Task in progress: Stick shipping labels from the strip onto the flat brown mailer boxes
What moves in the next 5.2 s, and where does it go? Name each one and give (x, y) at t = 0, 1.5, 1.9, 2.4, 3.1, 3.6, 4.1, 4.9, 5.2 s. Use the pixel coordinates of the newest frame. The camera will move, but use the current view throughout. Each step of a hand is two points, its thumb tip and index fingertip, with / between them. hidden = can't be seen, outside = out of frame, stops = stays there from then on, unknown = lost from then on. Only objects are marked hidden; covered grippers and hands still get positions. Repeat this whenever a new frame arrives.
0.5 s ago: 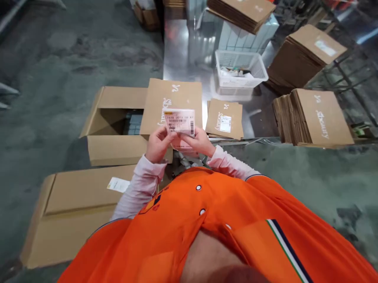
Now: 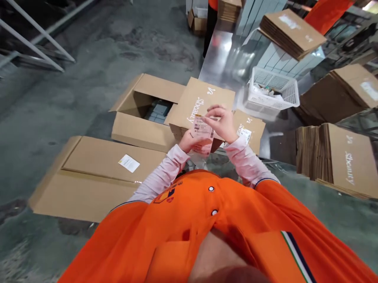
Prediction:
strip of shipping labels: (201, 139) (198, 125) (204, 139) (201, 143) (204, 139) (180, 131) (188, 113) (218, 143) (211, 144)
flat brown mailer box: (202, 105) hidden (253, 134) (253, 134) (253, 134) (253, 134) (253, 134) hidden hidden
flat brown mailer box: hidden (206, 106) (206, 106) (206, 106) (206, 106) (206, 106) (211, 106) (250, 133) (250, 133)
white shipping label: (203, 126) hidden (250, 136) (250, 136) (250, 136) (250, 136) (250, 136) hidden hidden
white shipping label: hidden (195, 107) (205, 131) (203, 131) (207, 121) (203, 114) (202, 112) (244, 135) (244, 135)
white shipping label: hidden hidden hidden hidden hidden (179, 108) (184, 86) (221, 134) (213, 136)
left hand: (208, 138)/(206, 132) (201, 117)/(201, 112) (212, 146)/(213, 140) (204, 132)/(203, 131) (210, 143)/(208, 138) (182, 130)/(183, 131) (189, 100)/(188, 102) (220, 137)/(215, 132) (212, 131)/(204, 137)

